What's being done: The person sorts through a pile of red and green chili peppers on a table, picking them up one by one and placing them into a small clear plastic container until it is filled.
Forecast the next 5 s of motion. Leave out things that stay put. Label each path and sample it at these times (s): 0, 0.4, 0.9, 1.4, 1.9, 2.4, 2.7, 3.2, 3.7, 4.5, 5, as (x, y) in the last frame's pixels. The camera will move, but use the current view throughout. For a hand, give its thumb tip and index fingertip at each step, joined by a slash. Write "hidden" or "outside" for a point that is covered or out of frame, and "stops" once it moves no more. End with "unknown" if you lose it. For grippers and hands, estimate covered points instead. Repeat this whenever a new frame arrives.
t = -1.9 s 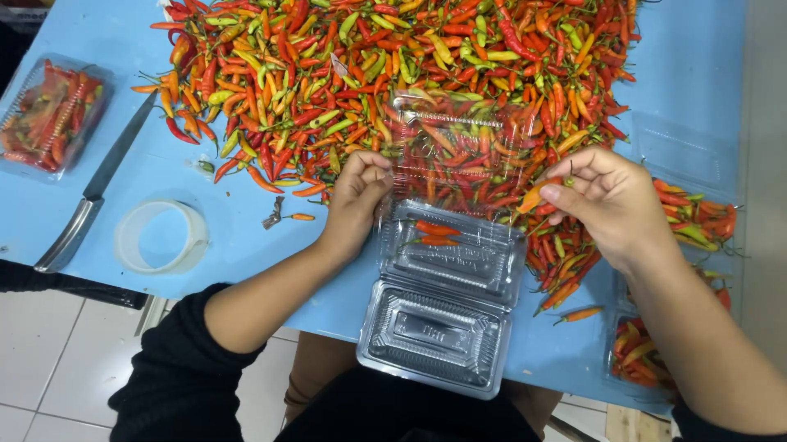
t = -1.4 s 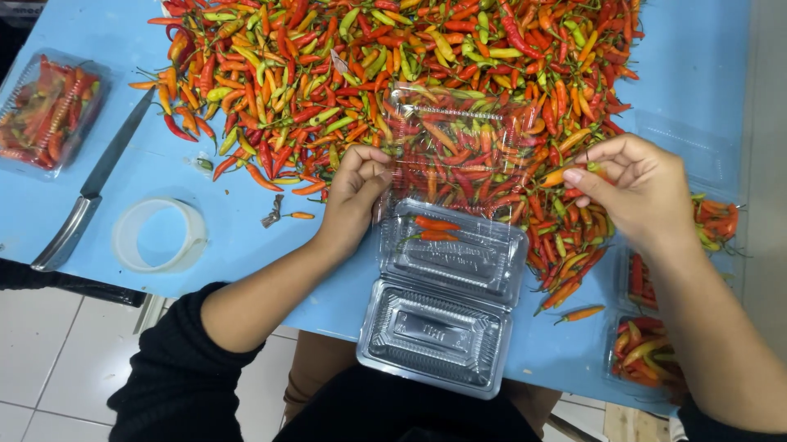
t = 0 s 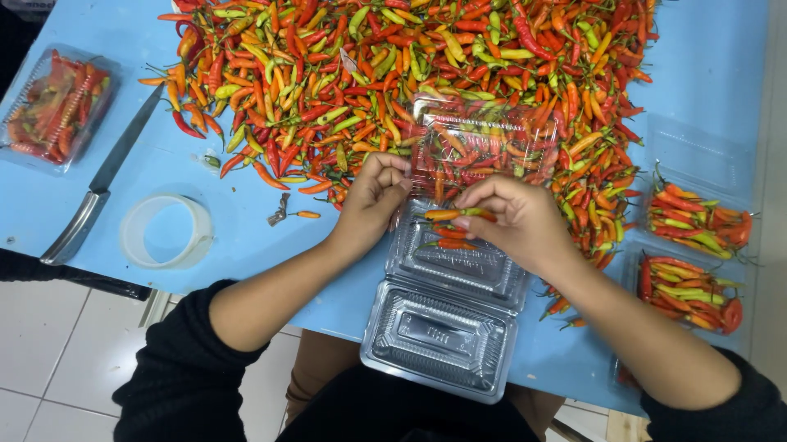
yellow-green chili: (477, 214) (468, 212) (502, 209) (455, 223) (482, 231) (446, 236) (440, 240) (432, 244) (438, 243) (436, 244) (444, 248)
right hand: (463, 222)/(464, 211) (461, 211)/(453, 203) (494, 217)/(490, 202) (454, 224)/(449, 219) (480, 234)/(472, 229) (453, 235)/(453, 235) (451, 251)/(446, 247) (449, 253)/(440, 248) (446, 255)/(440, 222) (453, 256)/(448, 226) (451, 253)/(454, 236)

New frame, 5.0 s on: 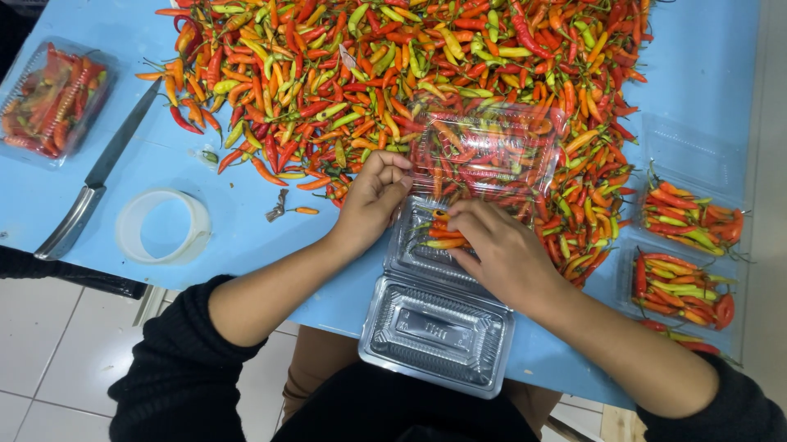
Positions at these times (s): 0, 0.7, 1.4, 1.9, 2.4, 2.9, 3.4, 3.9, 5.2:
clear plastic clamshell container: (478, 187) (478, 185) (476, 186) (475, 187) (461, 176) (448, 173) (448, 172) (450, 173) (455, 173)
yellow-green chili: (445, 243) (434, 234) (437, 238) (435, 241) (428, 234) stops
left hand: (406, 179)/(407, 166) (407, 179)/(408, 166) (406, 178)/(408, 165) (406, 180)/(408, 167) (385, 167)/(388, 154) (374, 161)/(375, 149) (373, 162)/(375, 149) (377, 163)/(378, 151) (383, 165)/(385, 160)
right hand: (451, 249)/(455, 232) (446, 237)/(450, 234) (459, 238)/(456, 232) (444, 239)/(448, 229) (515, 195)/(515, 185) (520, 207)/(518, 190) (519, 218)/(517, 188) (539, 193)/(531, 181) (604, 181)/(616, 159)

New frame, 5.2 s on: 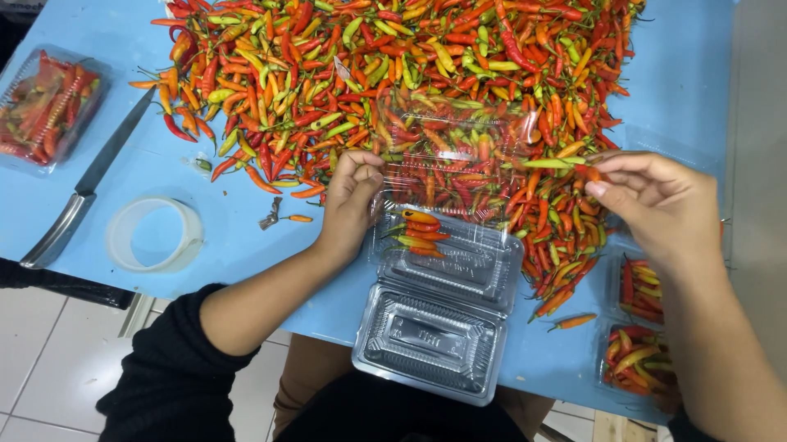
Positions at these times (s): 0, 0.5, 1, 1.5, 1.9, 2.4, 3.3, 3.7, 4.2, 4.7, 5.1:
pale green chili: (550, 163) (477, 204) (448, 207) (450, 222) (450, 222) (429, 210) stops
curved red-orange chili: (590, 173) (506, 212) (472, 225) (506, 229) (471, 242) (448, 226) (476, 245) (464, 245) (463, 240) (501, 217) (474, 225)
right hand: (591, 190)/(602, 169) (506, 226)/(508, 205) (470, 234)/(464, 217) (508, 237)/(497, 228) (475, 244)/(476, 235) (453, 213)/(456, 217) (480, 241)/(467, 240) (461, 236)/(459, 239) (459, 232)/(458, 233) (500, 221)/(494, 218) (482, 225)/(475, 216)

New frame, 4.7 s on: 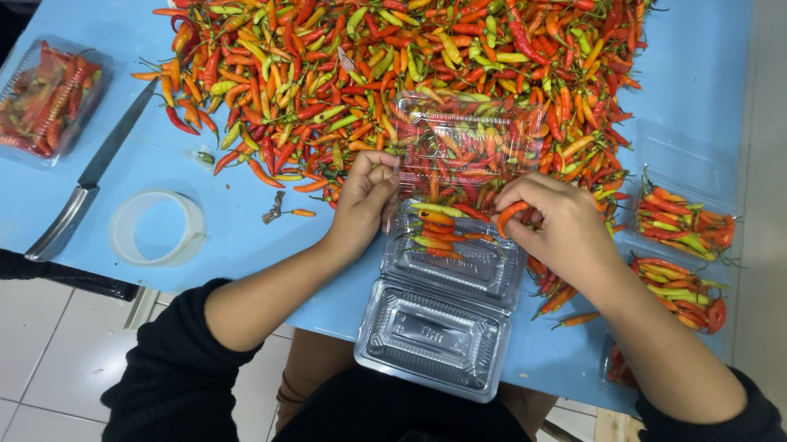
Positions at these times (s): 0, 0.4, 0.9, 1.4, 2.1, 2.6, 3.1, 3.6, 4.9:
curved red-orange chili: (508, 214) (482, 221) (472, 242) (476, 228) (472, 226) (480, 227) (476, 243) stops
right hand: (506, 218)/(501, 215) (488, 222)/(481, 212) (477, 252)/(469, 231) (494, 227)/(486, 218) (490, 242)/(489, 231) (495, 234)/(495, 224) (540, 168)/(537, 137) (475, 61)/(462, 36) (401, 102)/(392, 74)

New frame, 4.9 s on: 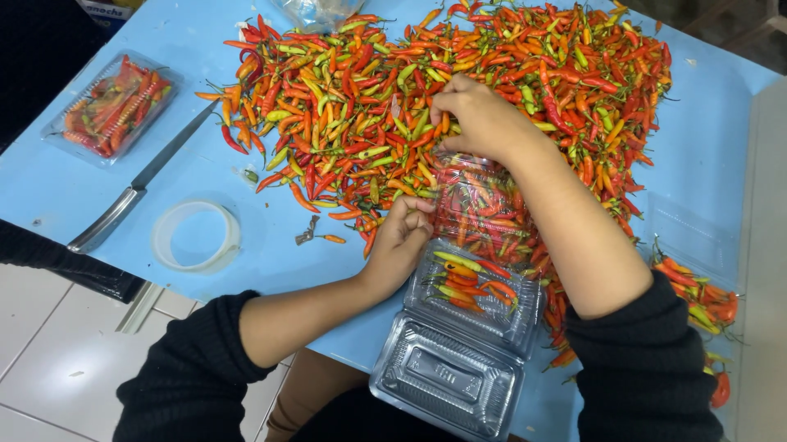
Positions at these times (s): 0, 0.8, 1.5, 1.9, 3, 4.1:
plump red-orange chili: hidden (485, 70) (492, 191) (502, 189) (504, 213) (504, 213)
small yellow-orange chili: hidden (525, 93) (534, 207) (549, 215) (523, 237) (523, 237)
right hand: (441, 152)/(437, 127) (495, 108)/(503, 93) (518, 218)/(510, 205) (526, 220)/(517, 202) (539, 200)/(535, 189) (591, 219)/(591, 217)

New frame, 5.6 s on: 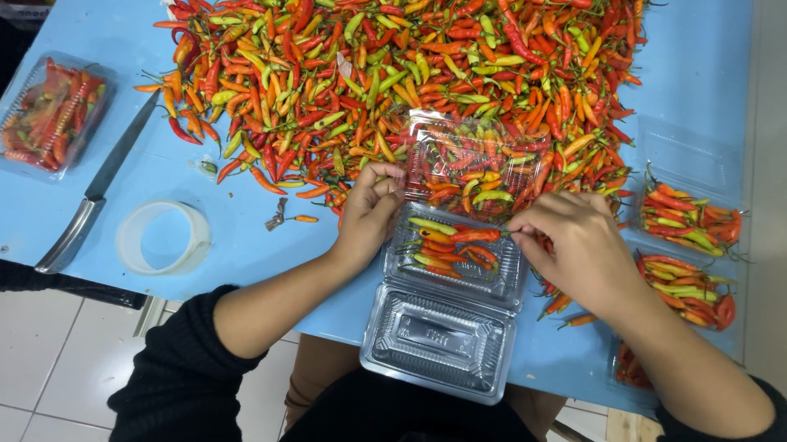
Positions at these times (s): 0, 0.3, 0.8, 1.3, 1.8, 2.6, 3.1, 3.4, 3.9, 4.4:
plump red-orange chili: (476, 236) (467, 234) (461, 227) (462, 229) (502, 221) (472, 241) stops
right hand: (520, 238)/(514, 234) (501, 246)/(496, 233) (483, 237)/(482, 227) (488, 247)/(485, 229) (526, 227)/(520, 217) (478, 257)/(470, 228) (484, 216)/(483, 211) (479, 186)/(461, 178) (482, 182)/(480, 181) (501, 178)/(494, 174)

